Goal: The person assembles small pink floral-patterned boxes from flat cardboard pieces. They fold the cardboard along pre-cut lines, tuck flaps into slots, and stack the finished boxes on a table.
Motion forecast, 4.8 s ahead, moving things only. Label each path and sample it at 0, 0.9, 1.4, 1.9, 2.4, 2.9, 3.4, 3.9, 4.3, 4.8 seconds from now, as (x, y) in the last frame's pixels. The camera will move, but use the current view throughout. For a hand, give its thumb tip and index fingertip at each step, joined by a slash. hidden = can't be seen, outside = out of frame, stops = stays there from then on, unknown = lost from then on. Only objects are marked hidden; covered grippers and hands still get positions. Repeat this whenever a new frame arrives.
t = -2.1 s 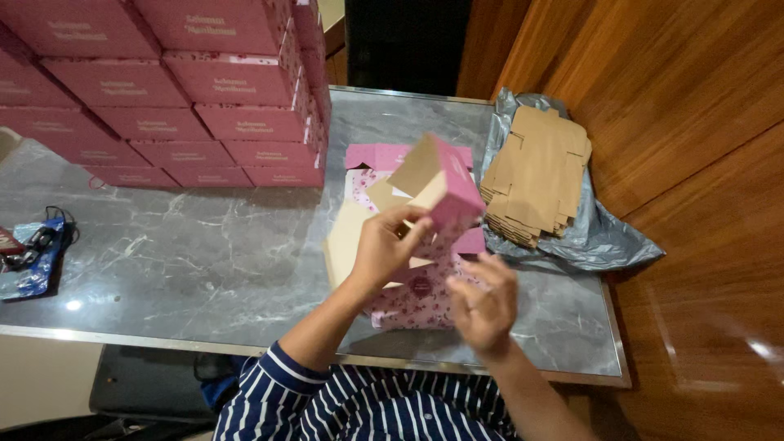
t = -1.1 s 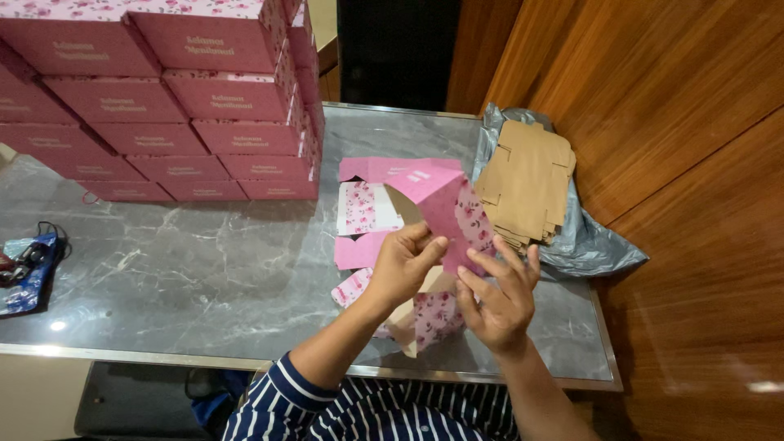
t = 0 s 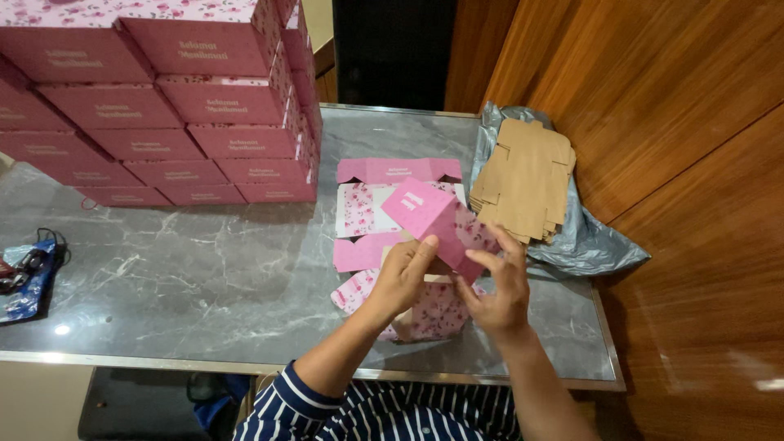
pink floral box: (439, 239) (433, 221) (422, 228) (445, 222) (441, 220) (420, 244) (432, 261) (441, 254) (432, 270) (452, 291)
left hand: (433, 240)/(453, 261) (400, 263)/(398, 257) (414, 266)/(422, 244) (427, 273)/(439, 249) (433, 275)/(447, 244) (391, 273)/(391, 269) (374, 261)/(392, 223) (363, 246)/(370, 224) (388, 257)/(383, 233) (423, 327)/(415, 280)
right hand: (452, 271)/(471, 250) (460, 291)/(461, 283) (454, 266)/(464, 252) (471, 251)/(493, 224) (461, 257)/(463, 249) (528, 276)/(537, 263) (462, 266)/(466, 214) (476, 252)/(492, 224) (463, 285)/(488, 246) (477, 342)/(521, 312)

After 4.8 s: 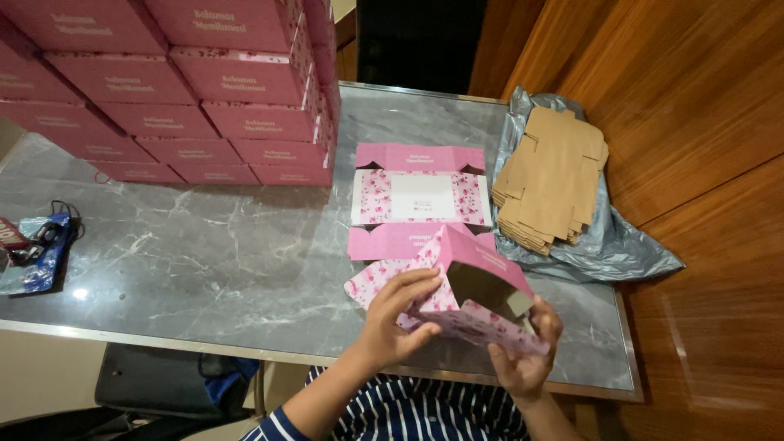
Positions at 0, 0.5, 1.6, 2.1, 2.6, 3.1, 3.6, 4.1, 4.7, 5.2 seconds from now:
pink floral box: (472, 292) (466, 304) (425, 287) (431, 248) (431, 245) (433, 245) (433, 245) (431, 258) (382, 258) (259, 229)
left hand: (440, 328)/(435, 279) (436, 330)/(428, 285) (397, 300)/(380, 232) (389, 273)/(380, 208) (384, 250)/(385, 209) (391, 255)/(385, 209) (392, 253)/(385, 210) (394, 278)/(382, 212) (384, 275)/(367, 233) (313, 254)/(311, 225)
right hand: (493, 344)/(544, 318) (490, 354)/(538, 341) (461, 342)/(481, 325) (469, 287)/(481, 259) (470, 274)/(471, 258) (469, 270)/(470, 258) (471, 268)/(477, 252) (456, 275)/(469, 247) (412, 257)/(429, 224) (417, 283)/(418, 247)

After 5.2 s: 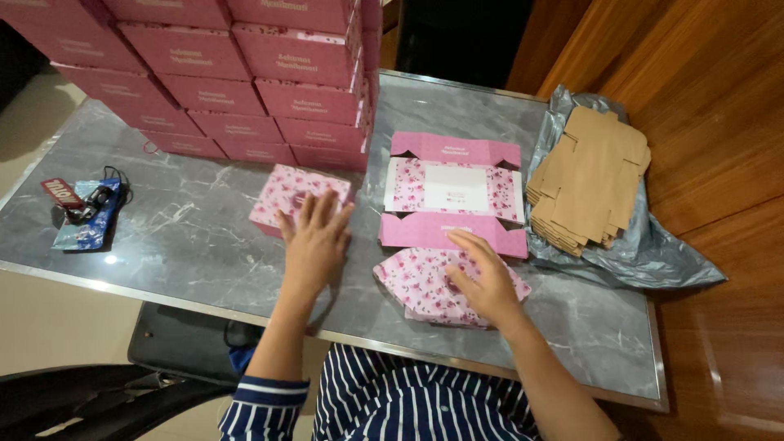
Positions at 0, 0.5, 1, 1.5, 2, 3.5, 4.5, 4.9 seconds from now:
pink floral box: (300, 203) (306, 187) stops
flat pink floral box blank: (452, 230) (452, 230) (454, 232) (454, 233) (458, 233) (457, 204) (465, 251) (457, 255)
left hand: (348, 233)/(348, 205) (387, 225)/(391, 202) (394, 255)/(396, 237) (365, 222)/(351, 198) (382, 243)/(385, 227) (455, 298)/(461, 285) (447, 297)/(450, 287) (497, 311)/(509, 261)
right hand: (448, 271)/(452, 235) (447, 325)/(443, 292) (462, 298)/(459, 292) (455, 321)/(462, 316) (457, 315)/(464, 308) (488, 323)/(491, 296) (526, 323)/(524, 310) (499, 288)/(506, 279)

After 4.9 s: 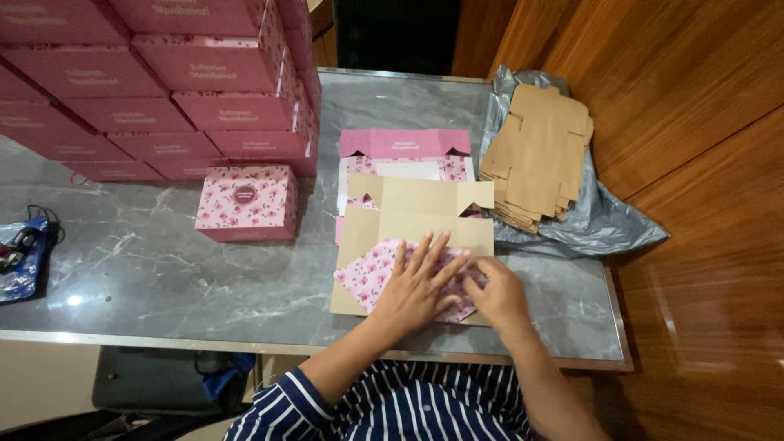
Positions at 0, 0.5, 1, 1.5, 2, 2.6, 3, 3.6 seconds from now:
flat pink floral box blank: (414, 251) (428, 251) (436, 259) (420, 250) (423, 253) (426, 301) (423, 308) (423, 310)
left hand: (460, 300)/(465, 250) (349, 244)/(369, 230) (381, 266)/(387, 275) (449, 267)/(476, 238) (324, 271)/(300, 208) (373, 234)/(335, 194) (340, 226)/(324, 198) (311, 239)/(334, 209)
right hand: (462, 277)/(468, 267) (480, 330)/(479, 326) (504, 239)/(508, 237) (475, 219)/(481, 213) (512, 293)/(502, 281) (442, 241)/(433, 177) (433, 257)/(433, 245) (542, 269)/(546, 245)

